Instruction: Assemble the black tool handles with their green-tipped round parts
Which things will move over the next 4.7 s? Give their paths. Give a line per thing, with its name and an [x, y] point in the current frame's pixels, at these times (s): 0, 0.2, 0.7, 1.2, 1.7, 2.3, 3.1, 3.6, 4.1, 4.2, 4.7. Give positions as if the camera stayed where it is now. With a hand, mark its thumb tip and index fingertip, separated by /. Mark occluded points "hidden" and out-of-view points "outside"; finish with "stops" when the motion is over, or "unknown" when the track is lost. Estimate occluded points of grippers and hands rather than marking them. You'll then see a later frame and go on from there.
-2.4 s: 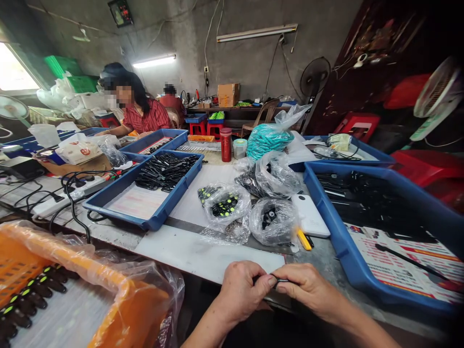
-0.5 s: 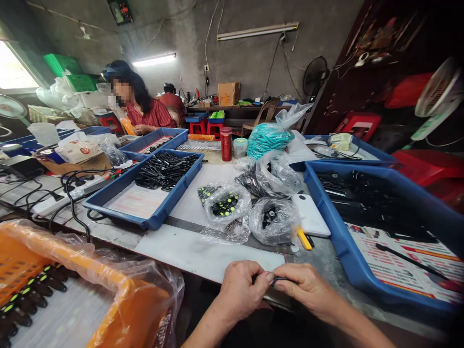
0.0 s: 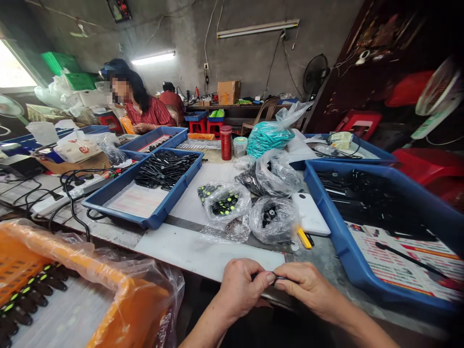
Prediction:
black tool handle: [275, 277] [273, 275] [273, 278] [273, 277] [271, 276] [270, 273] [268, 269] [275, 278] [275, 278] [276, 278] [273, 276]
left hand: [269, 273]/[270, 284] [267, 268]/[266, 285] [267, 272]/[266, 287] [266, 270]/[265, 288] [265, 273]/[266, 286] [262, 271]/[266, 283] [260, 266]/[262, 279] [269, 271]/[265, 291] [269, 274]/[268, 286] [270, 275]/[269, 289] [266, 268]/[264, 287]
right hand: [274, 279]/[274, 291] [273, 275]/[273, 286] [273, 279]/[272, 290] [273, 278]/[273, 289] [273, 272]/[284, 290] [273, 267]/[281, 285] [272, 265]/[270, 278] [274, 280]/[267, 285] [273, 281]/[270, 289] [274, 281]/[272, 291] [274, 276]/[275, 289]

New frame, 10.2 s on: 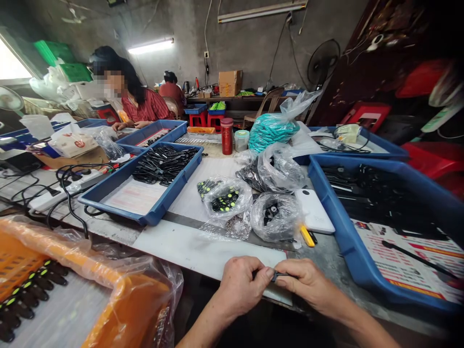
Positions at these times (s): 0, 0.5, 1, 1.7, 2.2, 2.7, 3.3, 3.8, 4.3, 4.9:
black tool handle: [274, 276] [274, 276] [275, 274] [273, 270] [257, 258] [256, 257] [255, 257] [253, 252] [252, 250] [249, 256]
left hand: [267, 269]/[263, 287] [267, 268]/[264, 288] [273, 273]/[270, 284] [265, 264]/[263, 278] [254, 257]/[252, 266] [254, 259]/[252, 260] [253, 257]/[251, 260] [251, 251]/[249, 259] [248, 247]/[248, 261] [251, 261]/[256, 266]
right hand: [274, 275]/[281, 291] [276, 276]/[279, 291] [278, 280]/[281, 293] [271, 269]/[273, 282] [271, 243]/[265, 242] [228, 204]/[228, 209] [232, 202]/[235, 208] [278, 255]/[286, 267] [281, 259]/[274, 264] [283, 262]/[277, 266]

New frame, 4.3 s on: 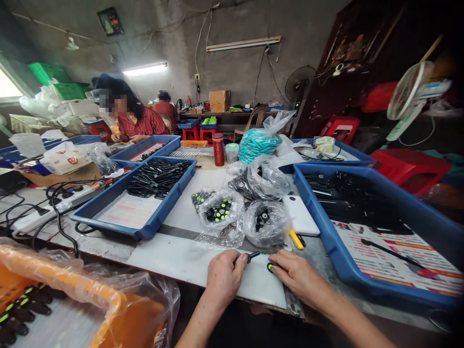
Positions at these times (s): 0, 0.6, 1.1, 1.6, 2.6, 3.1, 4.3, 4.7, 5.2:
black tool handle: [246, 257] [244, 262] [247, 260] [255, 258] [260, 260] [261, 259] [267, 264] stops
green-tipped round part: [270, 267] [269, 267] [272, 258] [266, 260] [265, 259] [265, 258] [270, 262] stops
left hand: [243, 254]/[243, 268] [246, 268]/[251, 272] [251, 267]/[254, 250] [260, 262]/[259, 252] [262, 266]/[265, 253] [264, 264]/[265, 253] [269, 268]/[271, 255] [272, 269]/[273, 256] [270, 270]/[275, 257]
right hand: [274, 264]/[269, 269] [277, 267]/[272, 272] [273, 261]/[269, 260] [269, 262]/[265, 258] [266, 260]/[264, 257] [265, 261]/[262, 263] [278, 249]/[272, 249] [277, 252]/[271, 252] [272, 257]/[276, 276]

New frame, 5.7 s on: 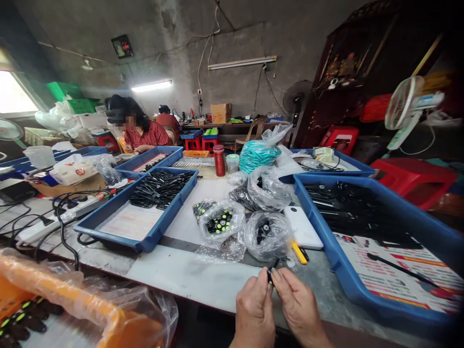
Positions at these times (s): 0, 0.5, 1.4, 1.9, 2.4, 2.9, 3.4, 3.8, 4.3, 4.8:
black tool handle: [269, 277] [251, 277] [254, 280] [253, 280] [258, 286] [262, 287] stops
green-tipped round part: [261, 270] [252, 262] [250, 259] [247, 260] [259, 270] [266, 276] stops
left hand: [268, 287]/[271, 268] [255, 267]/[260, 277] [255, 275]/[249, 294] [256, 276]/[247, 295] [256, 288]/[251, 305] [258, 297]/[261, 310] [258, 292]/[265, 303] stops
right hand: [272, 272]/[276, 292] [265, 290]/[266, 308] [258, 296]/[270, 312] [259, 296]/[272, 313] [262, 272]/[267, 288] [265, 277]/[273, 294] stops

